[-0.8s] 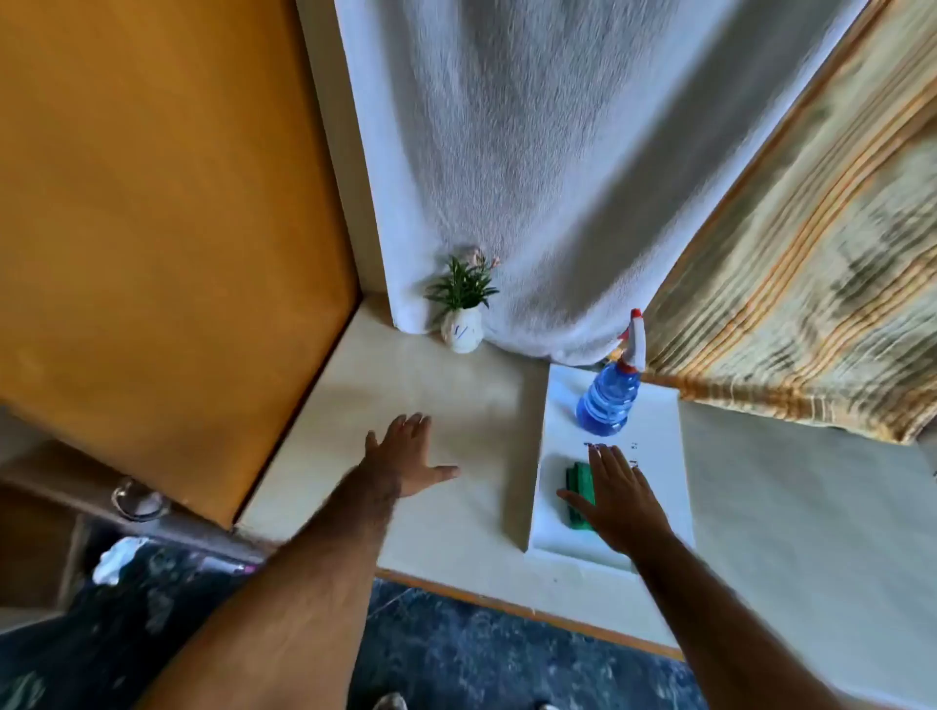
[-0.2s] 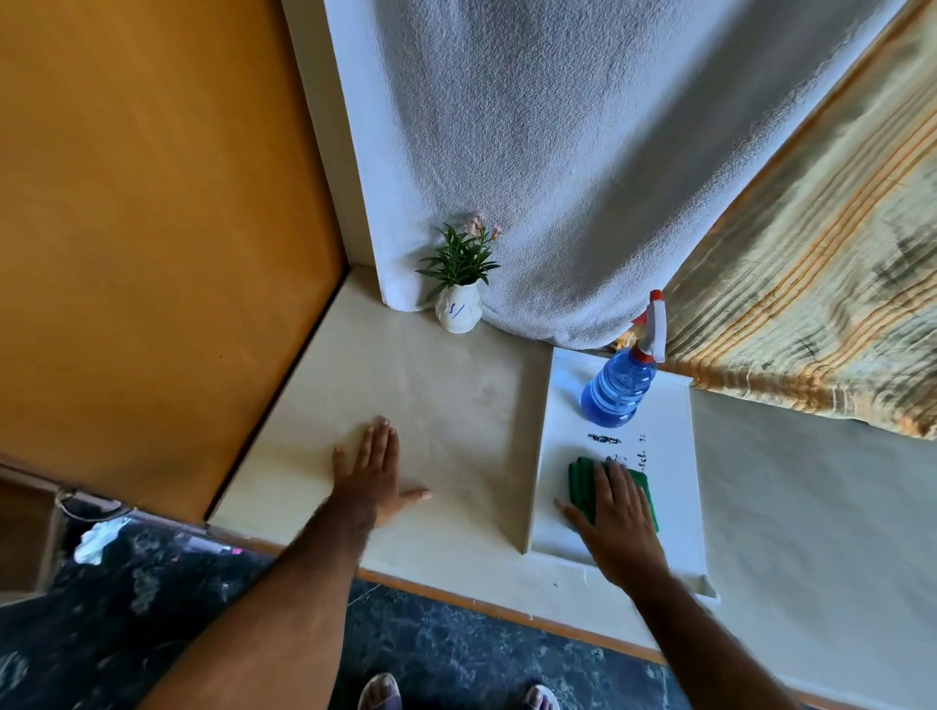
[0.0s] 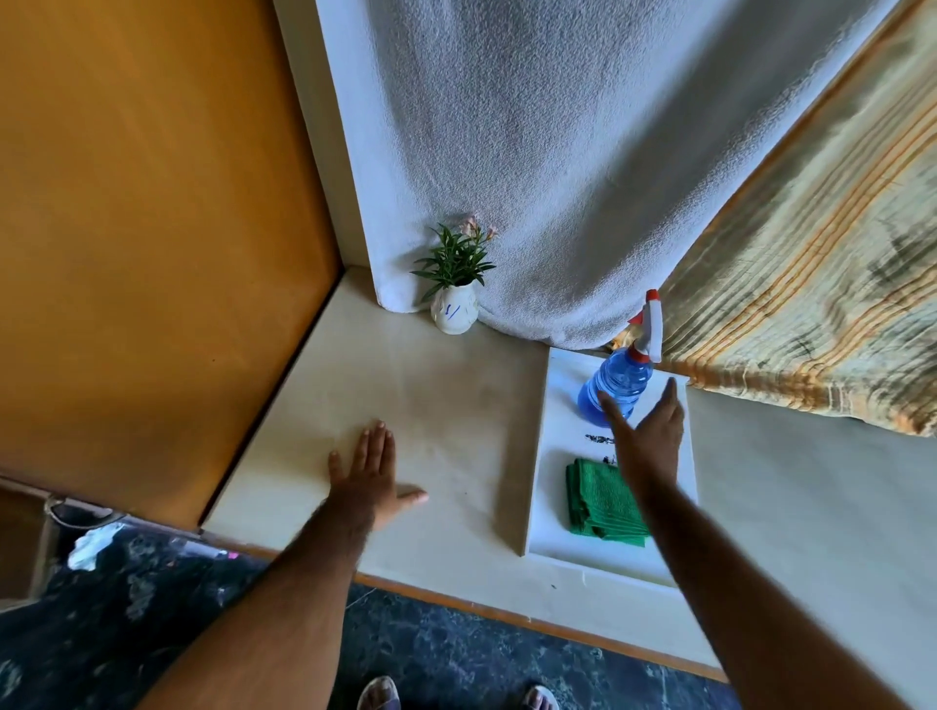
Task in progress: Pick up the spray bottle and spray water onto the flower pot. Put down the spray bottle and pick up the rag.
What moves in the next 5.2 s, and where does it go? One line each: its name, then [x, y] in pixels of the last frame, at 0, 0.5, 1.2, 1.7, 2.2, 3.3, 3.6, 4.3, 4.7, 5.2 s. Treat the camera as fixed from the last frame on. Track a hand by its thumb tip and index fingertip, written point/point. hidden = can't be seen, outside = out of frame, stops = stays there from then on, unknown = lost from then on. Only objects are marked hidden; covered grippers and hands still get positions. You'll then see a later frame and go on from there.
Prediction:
blue spray bottle: [622, 375] [623, 374] [492, 380] [484, 389] [494, 406] [567, 322] [626, 355] [629, 376] stops
folded green rag: [606, 501] [606, 501] [606, 501] [606, 501] [606, 501] [606, 501] [606, 501] [606, 501] [600, 494] [567, 469]
right hand: [601, 398]/[666, 384] [607, 353]/[622, 352] [465, 345]/[480, 333] [439, 358]/[457, 352] [451, 351]/[471, 365] [569, 284]/[573, 278] [630, 310]/[644, 298] [597, 380]/[649, 365] [578, 545]/[598, 473] [603, 503]/[574, 451]

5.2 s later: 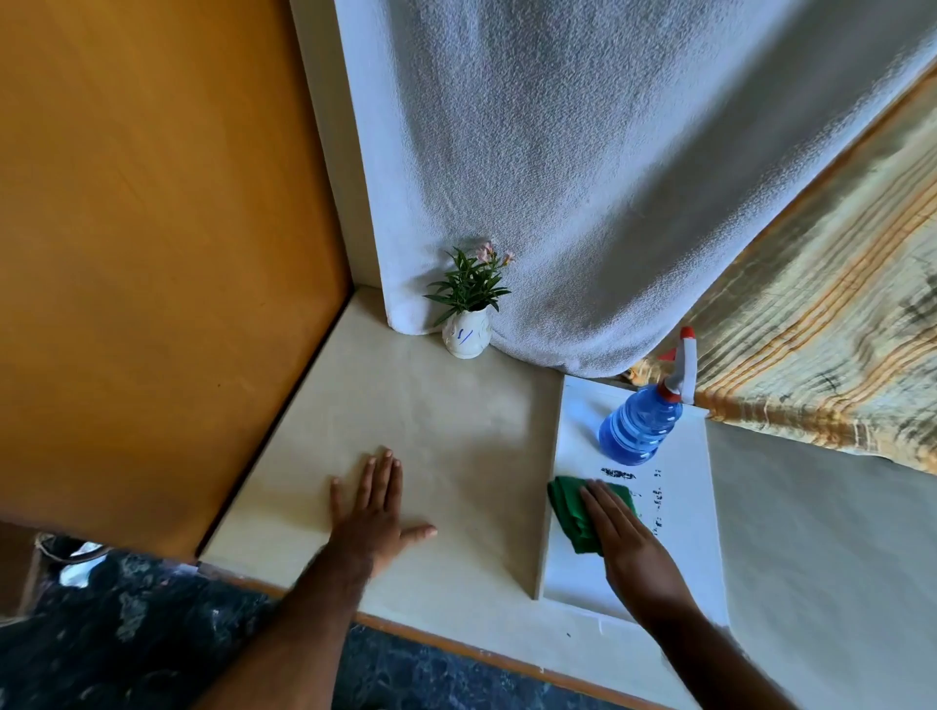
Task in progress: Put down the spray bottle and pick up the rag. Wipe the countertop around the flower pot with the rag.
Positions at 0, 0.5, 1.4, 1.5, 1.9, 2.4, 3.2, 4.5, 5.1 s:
folded green rag: [589, 514] [434, 337] [438, 335] [439, 342] [434, 355] [444, 348] [429, 356] [427, 358] [520, 414]
right hand: [621, 544]/[590, 488] [466, 358]/[447, 337] [461, 358]/[436, 343] [462, 366]/[437, 353] [474, 379]/[437, 359] [482, 380]/[450, 354] [471, 385]/[434, 360] [470, 388]/[435, 365] [567, 446]/[535, 402]

